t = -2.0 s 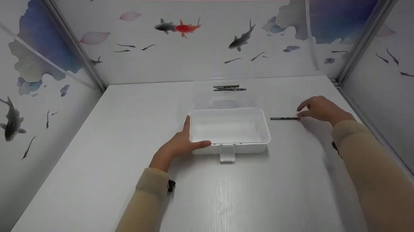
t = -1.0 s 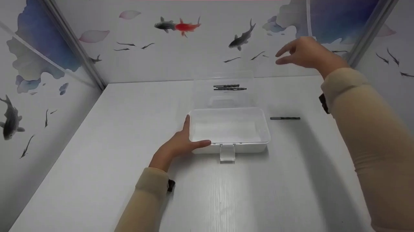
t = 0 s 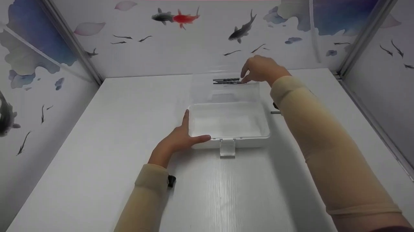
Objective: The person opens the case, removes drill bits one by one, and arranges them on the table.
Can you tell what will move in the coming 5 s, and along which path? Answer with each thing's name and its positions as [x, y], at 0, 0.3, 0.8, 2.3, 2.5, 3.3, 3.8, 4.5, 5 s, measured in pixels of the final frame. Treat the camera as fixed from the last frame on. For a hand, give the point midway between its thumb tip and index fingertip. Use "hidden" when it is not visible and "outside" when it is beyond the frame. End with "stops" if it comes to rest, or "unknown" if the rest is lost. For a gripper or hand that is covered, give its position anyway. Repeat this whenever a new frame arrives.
dark metal drill bit: [232, 82] [232, 82] [232, 82] [233, 77] [235, 76] [252, 73] [264, 76] [276, 95] [286, 108]
right hand: [245, 83] [246, 84] [246, 85] [248, 77] [250, 76] [266, 72] [279, 76] [291, 95] [299, 107]

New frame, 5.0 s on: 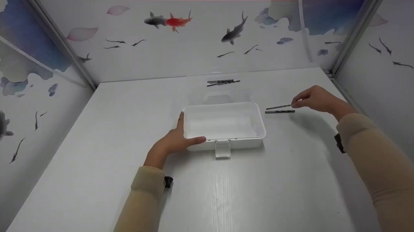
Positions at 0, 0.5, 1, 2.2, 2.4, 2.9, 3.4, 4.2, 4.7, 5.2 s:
dark metal drill bit: [279, 107] [281, 113] [280, 115] stops
right hand: [292, 106] [294, 113] [292, 116] [292, 117] [292, 117] [292, 116] [295, 109] [286, 86] [266, 77] [244, 77]

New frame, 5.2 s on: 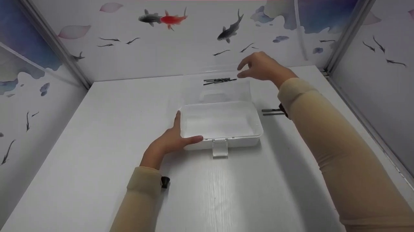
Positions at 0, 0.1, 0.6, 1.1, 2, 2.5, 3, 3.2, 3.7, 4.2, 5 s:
right hand: [240, 76] [237, 76] [227, 79] [225, 80] [225, 85] stops

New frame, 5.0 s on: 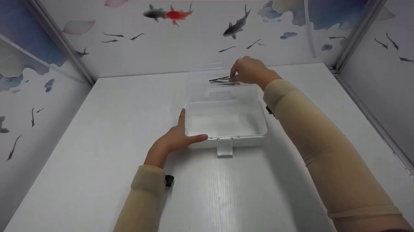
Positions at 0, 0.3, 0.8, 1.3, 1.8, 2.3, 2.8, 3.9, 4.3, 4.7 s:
thin metal drill bit: [225, 81] [226, 80] [226, 79] [227, 78] [231, 73] [239, 70] [247, 75] [269, 91] [275, 98] [280, 103]
right hand: [234, 83] [238, 83] [239, 82] [239, 80] [244, 74] [251, 72] [261, 76] [283, 93] [288, 99] [292, 106]

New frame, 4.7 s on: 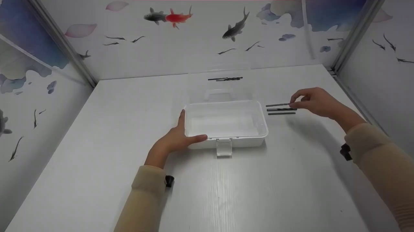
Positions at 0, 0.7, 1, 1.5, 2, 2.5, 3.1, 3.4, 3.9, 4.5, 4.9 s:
thin metal drill bit: [279, 104] [282, 112] [283, 114] [283, 116] stops
right hand: [291, 106] [294, 113] [294, 116] [294, 117] [294, 118] [294, 119] [293, 119] [293, 118] [293, 118] [293, 117] [293, 110]

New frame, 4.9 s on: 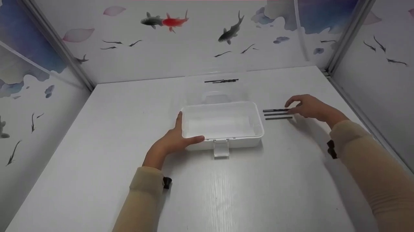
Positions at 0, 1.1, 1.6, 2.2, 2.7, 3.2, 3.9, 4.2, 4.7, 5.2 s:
right hand: [288, 111] [269, 81] [249, 80] [235, 82] [235, 84] [235, 85] [237, 85] [237, 83] [234, 81] [234, 81]

